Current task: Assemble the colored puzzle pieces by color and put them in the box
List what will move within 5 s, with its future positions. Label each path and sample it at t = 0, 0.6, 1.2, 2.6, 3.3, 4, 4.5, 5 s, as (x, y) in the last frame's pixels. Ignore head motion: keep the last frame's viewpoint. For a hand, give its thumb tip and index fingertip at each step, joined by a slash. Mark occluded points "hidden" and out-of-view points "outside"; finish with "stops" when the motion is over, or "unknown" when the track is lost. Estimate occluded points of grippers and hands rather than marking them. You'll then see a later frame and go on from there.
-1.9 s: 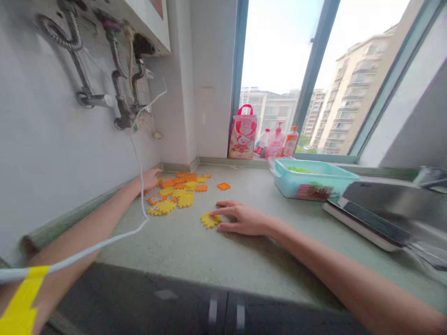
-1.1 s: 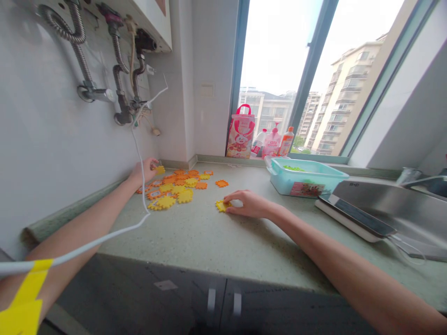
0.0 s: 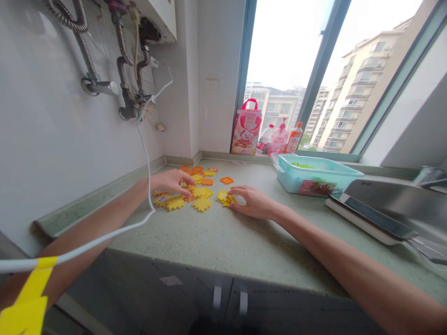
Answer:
pile of orange puzzle pieces: (191, 173) (191, 173) (191, 176) (182, 173) stops
left hand: (191, 196)/(195, 189) (177, 190)/(179, 181) (197, 181)/(195, 182) (209, 191)/(217, 182) (198, 191)/(203, 186) (205, 192)/(207, 189) (207, 202)/(210, 194) (199, 198)/(200, 188)
right hand: (230, 206)/(226, 196) (207, 208)/(201, 195) (207, 211)/(205, 194) (219, 195)/(213, 187) (217, 205)/(209, 200) (214, 202)/(211, 199) (220, 194)/(215, 189) (220, 201)/(224, 208)

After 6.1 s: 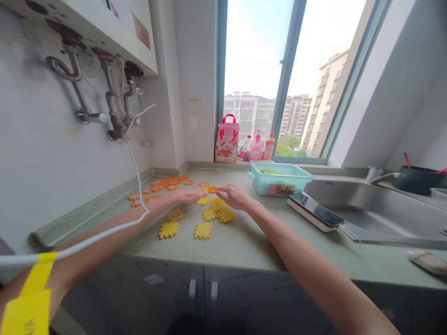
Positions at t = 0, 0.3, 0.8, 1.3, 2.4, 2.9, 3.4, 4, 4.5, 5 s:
small stack of yellow puzzle pieces: hidden hidden (223, 207) (222, 207) (228, 205) (235, 195) (228, 200) (231, 202) (232, 205) (235, 204)
right hand: (216, 194)/(215, 196) (220, 209)/(216, 207) (229, 197)/(228, 205) (231, 209)/(222, 207) (231, 210)/(227, 204) (235, 199)/(235, 194) (230, 203)/(229, 199) (231, 206)/(231, 200) stops

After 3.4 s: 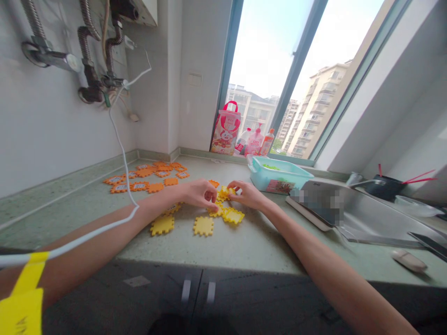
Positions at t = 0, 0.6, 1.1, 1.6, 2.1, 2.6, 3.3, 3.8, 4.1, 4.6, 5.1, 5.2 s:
small stack of yellow puzzle pieces: (228, 193) (232, 196) (232, 198) (235, 198) (240, 196) (243, 194) (234, 189) (230, 195) (229, 194) (246, 195) stops
left hand: (216, 210)/(210, 206) (212, 206)/(211, 194) (221, 196)/(220, 190) (219, 195)/(224, 192) (219, 195)/(222, 192) (218, 197)/(222, 193) (221, 203)/(223, 191) (220, 204)/(216, 185) stops
right hand: (229, 196)/(228, 192) (231, 200)/(230, 193) (232, 201)/(230, 194) (232, 202)/(229, 196) (242, 196)/(234, 191) (242, 198)/(239, 190) (230, 193)/(229, 187) (227, 201)/(229, 195) (226, 201)/(228, 195) (245, 187)/(244, 187) (252, 191)/(242, 183) (253, 193)/(242, 185)

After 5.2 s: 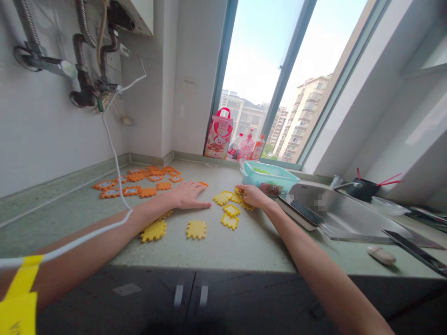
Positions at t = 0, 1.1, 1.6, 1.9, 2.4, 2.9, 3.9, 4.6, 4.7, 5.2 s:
hollow yellow puzzle piece: (230, 221) (230, 221) (230, 221) (230, 221) (230, 221) (230, 221) (242, 219) (247, 216) (247, 215) (238, 211)
small stack of yellow puzzle pieces: (238, 196) (242, 200) (226, 194) (223, 195) (224, 194) (225, 192) (277, 168) hidden hidden hidden
left hand: (212, 206)/(207, 188) (208, 205)/(205, 187) (210, 206)/(205, 187) (210, 206)/(205, 188) (197, 176)/(194, 176) (210, 251)/(209, 206) (237, 226)/(233, 206) (235, 222)/(232, 206) (236, 226)/(237, 204) (216, 224)/(217, 202)
right hand: (244, 196)/(234, 189) (247, 203)/(248, 201) (220, 195)/(224, 194) (216, 199)/(223, 193) (222, 197)/(222, 191) (224, 197)/(223, 187) (272, 157)/(272, 155) (249, 222)/(244, 213) (250, 218)/(244, 206) (237, 215)/(235, 210)

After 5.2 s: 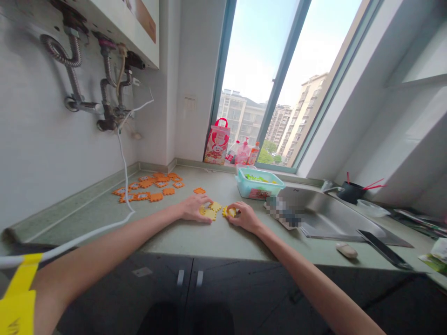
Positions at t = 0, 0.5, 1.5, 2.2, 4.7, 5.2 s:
hollow yellow puzzle piece: (230, 213) (221, 204) (212, 213) (263, 178) hidden hidden
left hand: (211, 224)/(213, 205) (200, 205)/(201, 199) (195, 213)/(198, 206) (198, 210)/(199, 202) (210, 179)/(214, 187) (162, 192)/(160, 176)
right hand: (229, 217)/(228, 212) (218, 207)/(217, 203) (211, 221)/(208, 213) (261, 174)/(263, 172) (198, 171)/(187, 182) (187, 195)/(196, 180)

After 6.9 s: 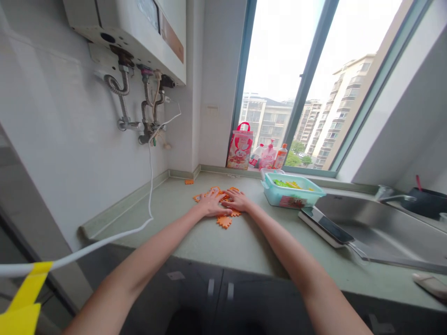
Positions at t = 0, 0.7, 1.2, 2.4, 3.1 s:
pile of orange puzzle pieces: (221, 205) (234, 207) stops
solid orange puzzle piece: (189, 181) (197, 187) (204, 192) (202, 192) (212, 198)
left hand: (232, 213)/(226, 195) (200, 184)/(197, 180) (205, 197)/(207, 195) (203, 195)/(199, 192) (212, 203)/(210, 198)
right hand: (222, 204)/(222, 192) (255, 198)/(251, 197) (258, 215)/(254, 213) (258, 204)/(256, 199) (253, 210)/(255, 208)

